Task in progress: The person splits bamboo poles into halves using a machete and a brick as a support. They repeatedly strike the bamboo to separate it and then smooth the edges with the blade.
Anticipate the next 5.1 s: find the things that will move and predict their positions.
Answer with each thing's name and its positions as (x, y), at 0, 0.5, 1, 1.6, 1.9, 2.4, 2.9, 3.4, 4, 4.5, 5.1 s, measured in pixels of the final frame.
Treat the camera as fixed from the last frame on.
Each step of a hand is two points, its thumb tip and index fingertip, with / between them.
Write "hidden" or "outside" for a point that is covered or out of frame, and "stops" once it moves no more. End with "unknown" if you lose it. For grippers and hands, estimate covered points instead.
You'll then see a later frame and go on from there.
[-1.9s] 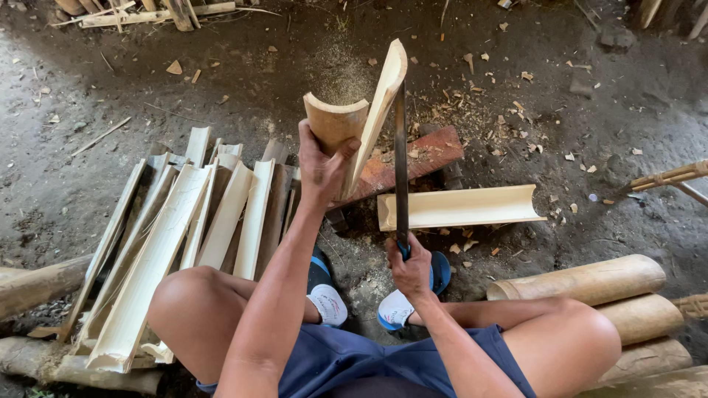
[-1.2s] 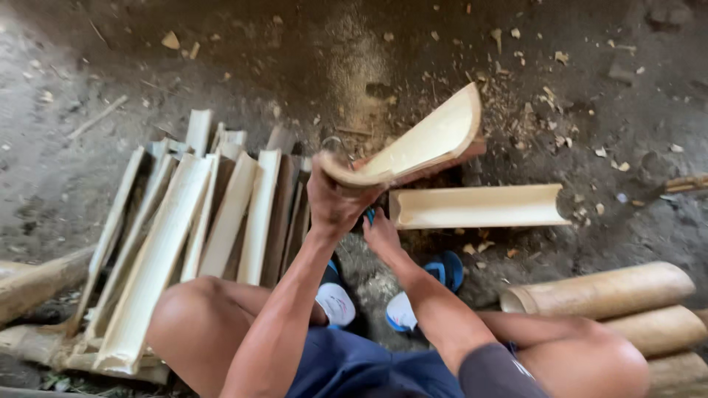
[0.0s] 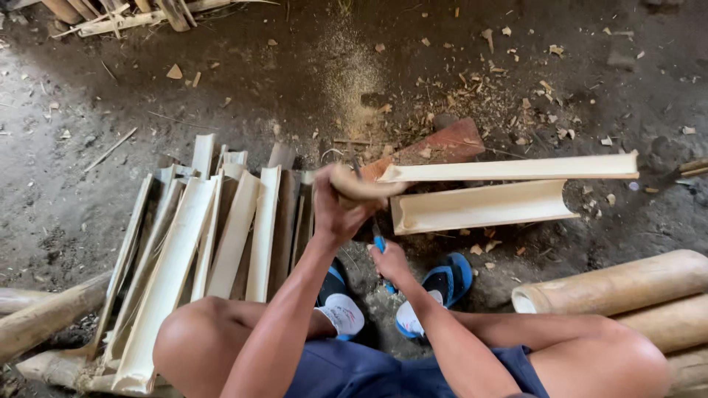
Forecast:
machete with blue handle: (375, 227) (529, 216) (537, 222) (500, 190) (399, 164) (431, 173) (508, 214) (503, 215) (413, 107) (336, 132) (431, 117)
split bamboo slat: (363, 186) (486, 152) (494, 203) (451, 153) (319, 167) (241, 222) stops
split bamboo slat: (509, 169) (509, 169) (509, 169) (509, 169) (509, 169) (509, 169) (516, 177) (507, 170) (265, 189) (253, 210) (253, 210)
curved bamboo half section: (482, 207) (482, 207) (482, 207) (482, 207) (482, 207) (482, 207) (482, 207) (503, 198) (363, 149) (297, 193) (382, 200)
left hand: (381, 203)/(340, 174) (434, 204)/(426, 162) (460, 234)/(456, 202) (408, 203)/(402, 191) (292, 234)/(283, 222) (380, 233)/(379, 236) (445, 235)/(437, 205) (459, 223)/(439, 211) (268, 256)/(248, 272) (267, 216)/(295, 173) (398, 213)/(342, 188)
right hand: (370, 248)/(377, 256) (471, 236)/(467, 245) (490, 230)/(486, 235) (446, 218)/(447, 222) (369, 214)/(372, 219) (408, 216)/(411, 218) (473, 220)/(477, 230) (469, 223)/(479, 229) (368, 197)/(383, 195) (349, 220)/(354, 213) (436, 246)/(447, 204)

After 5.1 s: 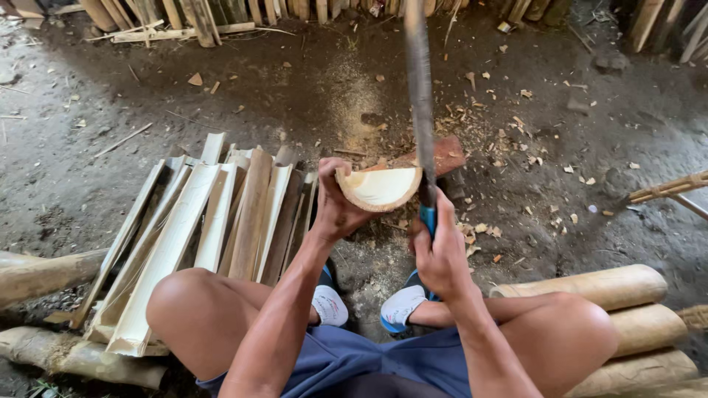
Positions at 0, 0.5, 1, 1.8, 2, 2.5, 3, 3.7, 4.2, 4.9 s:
machete with blue handle: (423, 116) (388, 129) (394, 121) (437, 147) (473, 147) (523, 179) (520, 209) (519, 222) (449, 178) (351, 176)
curved bamboo half section: (378, 190) (393, 184) (395, 182) (468, 179) (508, 186) (424, 168) (507, 171) (513, 208) (473, 154) (232, 209)
split bamboo slat: hidden hidden hidden hidden hidden (503, 195) (503, 195) (491, 201) (438, 174) (266, 224)
left hand: (392, 202)/(348, 169) (394, 203)/(358, 176) (386, 202)/(363, 179) (438, 219)/(414, 165) (485, 224)/(464, 175) (412, 198)/(374, 153) (449, 220)/(443, 174) (448, 261)/(430, 233) (405, 233)/(387, 207) (226, 252)/(202, 232)
right hand: (422, 224)/(432, 189) (409, 239)/(420, 202) (413, 242)/(421, 203) (434, 239)/(431, 242) (463, 237)/(474, 224) (503, 238)/(520, 242) (484, 242)/(487, 253) (490, 244)/(492, 254) (425, 218)/(431, 224) (355, 237)/(367, 240)

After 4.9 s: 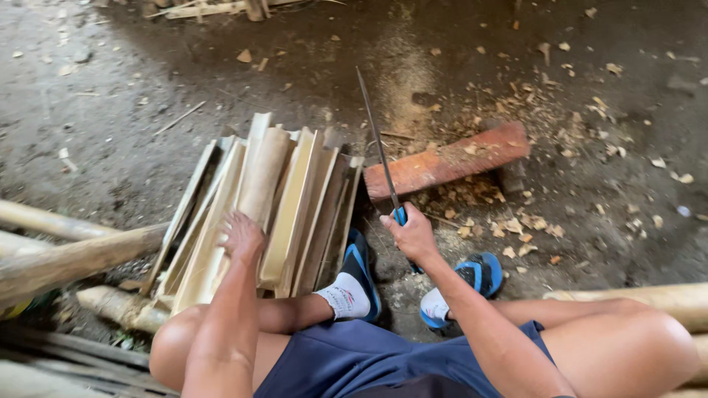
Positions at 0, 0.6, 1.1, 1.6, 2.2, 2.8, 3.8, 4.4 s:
machete with blue handle: (381, 155) (594, 228) (651, 278) (671, 248) (501, 174) (400, 167) (393, 140) (413, 160)
whole bamboo tube: (631, 304) (631, 304) (665, 305) (629, 267) (481, 119) (320, 151) (350, 96) (357, 95)
left hand: (253, 227)/(231, 206) (514, 272)/(515, 259) (551, 318)/(570, 292) (572, 273)/(564, 278) (474, 194)/(446, 144) (327, 177)/(304, 159) (330, 102)/(311, 127) (332, 108)/(315, 127)
right hand: (382, 220)/(394, 223) (548, 261)/(553, 269) (603, 293)/(602, 296) (615, 283)/(622, 292) (480, 216)/(490, 211) (415, 227)/(426, 223) (417, 190)/(424, 183) (422, 190)/(430, 187)

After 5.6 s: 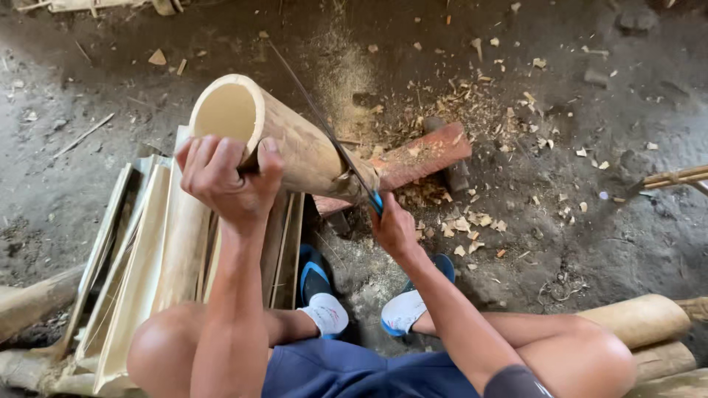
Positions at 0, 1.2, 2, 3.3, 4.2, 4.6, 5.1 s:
machete with blue handle: (332, 138) (379, 192) (389, 188) (331, 175) (376, 197) (388, 203) (376, 197)
whole bamboo tube: (288, 144) (282, 187) (280, 191) (268, 185) (267, 191) (276, 211) (271, 204)
left hand: (263, 146)/(245, 168) (260, 166)/(238, 188) (230, 161)/(210, 188) (247, 190)/(212, 215) (240, 212)/(203, 230) (259, 246)/(233, 230) (253, 209)/(228, 227)
right hand: (377, 215)/(388, 207) (384, 230)/(390, 220) (397, 228)/(405, 220) (359, 225)/(365, 213) (380, 233)/(390, 226) (394, 243)/(402, 230) (383, 228)/(388, 221)

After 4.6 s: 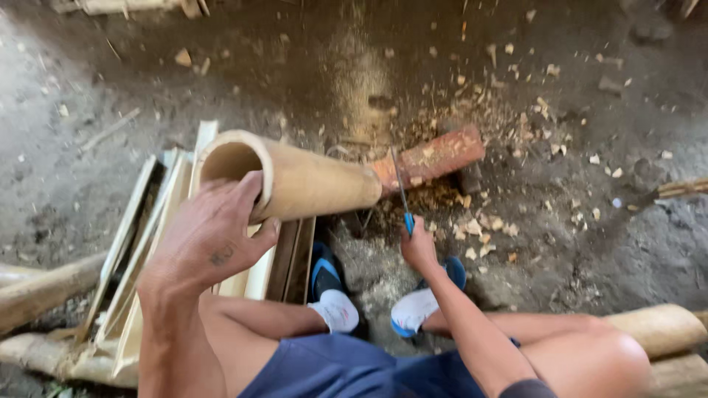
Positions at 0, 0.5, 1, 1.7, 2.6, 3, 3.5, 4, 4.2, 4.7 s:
machete with blue handle: (400, 190) (389, 183) (369, 178) (375, 179) (381, 179) (383, 181) (379, 167) (374, 178) (380, 174) (388, 186)
whole bamboo tube: (297, 179) (291, 175) (287, 167) (296, 168) (296, 171) (289, 168) (298, 172) (304, 156) (299, 171) (299, 196)
left hand: (280, 212)/(256, 196) (275, 179)/(250, 195) (264, 160)/(240, 174) (274, 168)/(241, 184) (281, 192)/(251, 204) (270, 172)/(247, 182) (289, 182)/(262, 193) (297, 163)/(278, 162) (287, 172)/(267, 176) (286, 219)/(266, 200)
right hand: (405, 230)/(413, 218) (394, 214)/(400, 208) (385, 214)/(393, 208) (384, 217)/(391, 205) (390, 220)/(396, 217) (388, 220)/(397, 211) (391, 206)/(398, 198) (388, 214)/(394, 208) (391, 216)/(397, 211) (395, 225)/(405, 215)

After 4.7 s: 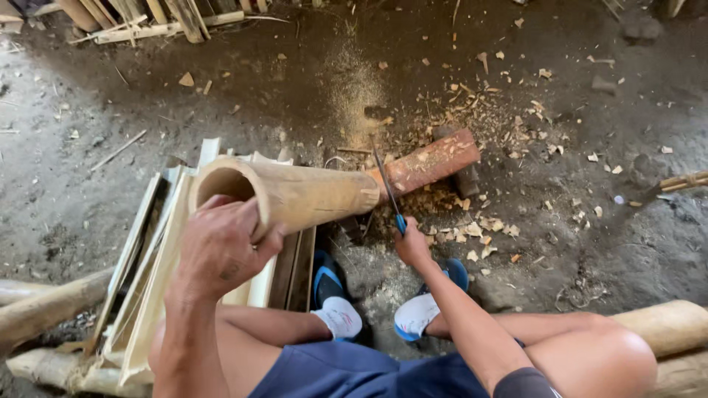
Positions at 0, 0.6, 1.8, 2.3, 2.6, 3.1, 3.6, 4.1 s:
machete with blue handle: (387, 188) (374, 180) (382, 178) (381, 167) (382, 187) (385, 181) (374, 184) (379, 167)
whole bamboo tube: (291, 196) (286, 173) (284, 175) (278, 170) (275, 178) (282, 179) (293, 187) (287, 178)
left hand: (278, 218)/(259, 201) (279, 171)/(257, 188) (270, 180)/(239, 196) (271, 191)/(242, 208) (262, 199)/(240, 196) (259, 178)/(246, 174) (282, 189)/(258, 198) (268, 180)/(254, 179)
right hand: (396, 227)/(405, 216) (382, 213)/(388, 205) (397, 208)/(401, 205) (398, 217)/(400, 215) (392, 227)/(399, 217) (392, 211)/(400, 205) (385, 212)/(391, 208) (385, 208)/(394, 205)

